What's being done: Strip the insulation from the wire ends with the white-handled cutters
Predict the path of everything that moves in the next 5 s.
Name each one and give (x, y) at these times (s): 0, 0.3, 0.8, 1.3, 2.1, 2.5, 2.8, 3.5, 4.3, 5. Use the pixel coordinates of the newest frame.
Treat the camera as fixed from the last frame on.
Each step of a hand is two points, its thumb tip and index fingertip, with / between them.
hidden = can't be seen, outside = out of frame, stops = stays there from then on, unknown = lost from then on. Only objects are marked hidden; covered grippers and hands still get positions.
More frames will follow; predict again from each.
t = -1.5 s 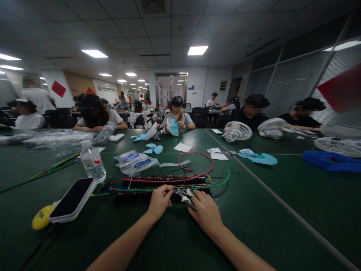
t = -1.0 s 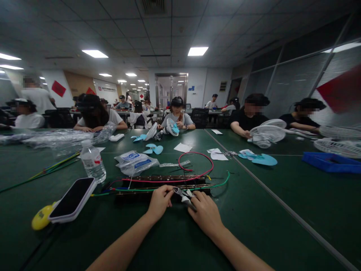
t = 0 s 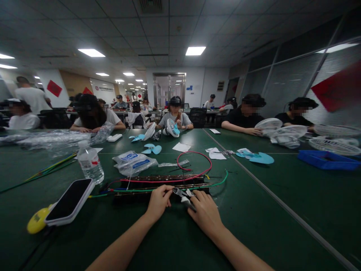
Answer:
left hand: (173, 189)/(175, 189) (173, 189)/(175, 189) (173, 189)/(175, 189) (173, 193)/(179, 184) (174, 194)/(178, 182) (171, 194)/(175, 186) (170, 192)/(174, 186) (169, 191)/(173, 187) (169, 191)/(171, 185) (175, 197)/(182, 184)

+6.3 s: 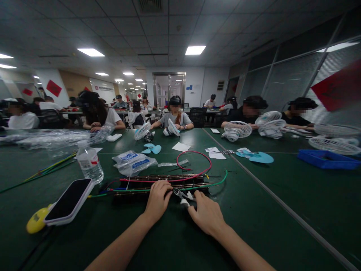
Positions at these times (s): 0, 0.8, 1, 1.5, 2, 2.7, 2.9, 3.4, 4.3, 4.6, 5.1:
right hand: (192, 203)/(194, 198) (191, 204)/(192, 198) (186, 202)/(190, 198) (184, 204)/(190, 197) (185, 205)/(191, 197) (186, 204)/(191, 197) (186, 205)/(191, 198) (191, 209)/(191, 199) (191, 208)/(191, 198) (191, 204)/(193, 199) (192, 202)/(193, 197)

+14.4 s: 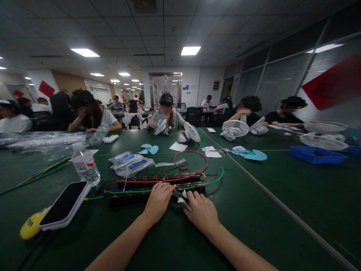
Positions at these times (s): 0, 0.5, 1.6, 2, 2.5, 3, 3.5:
white-handled cutters: (183, 199) (183, 199) (183, 197) (184, 201) (181, 210) (177, 210) (175, 208)
left hand: (171, 193)/(178, 186) (169, 192)/(176, 184) (166, 193)/(173, 183) (165, 194)/(172, 183) (165, 193)/(172, 183) (164, 193)/(172, 183) (156, 176)/(159, 176)
right hand: (188, 206)/(188, 197) (187, 207)/(188, 197) (187, 200)/(190, 194) (184, 201)/(187, 195) (186, 204)/(185, 207) (178, 205)/(181, 208) (176, 204)/(175, 208)

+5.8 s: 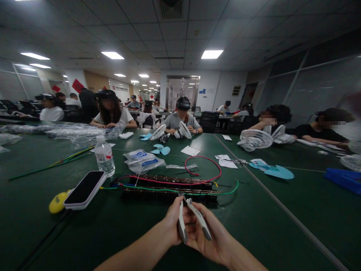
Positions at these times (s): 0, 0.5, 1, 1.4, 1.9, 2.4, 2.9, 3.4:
white-handled cutters: (188, 215) (189, 215) (186, 215) (186, 219) (186, 220) (190, 220) (191, 220) (193, 220)
left hand: (184, 195)/(195, 209) (185, 196)/(190, 212) (186, 198)/(194, 210) (189, 203)/(188, 216) (189, 203)/(189, 218) (191, 204)/(193, 218) (197, 205)/(193, 219) unknown
right hand: (191, 203)/(185, 216) (191, 205)/(183, 220) (191, 219)/(177, 221) (187, 214)/(176, 226) (186, 215)/(179, 228) (189, 215)/(183, 230) (188, 217)/(185, 231) (190, 217)/(191, 232)

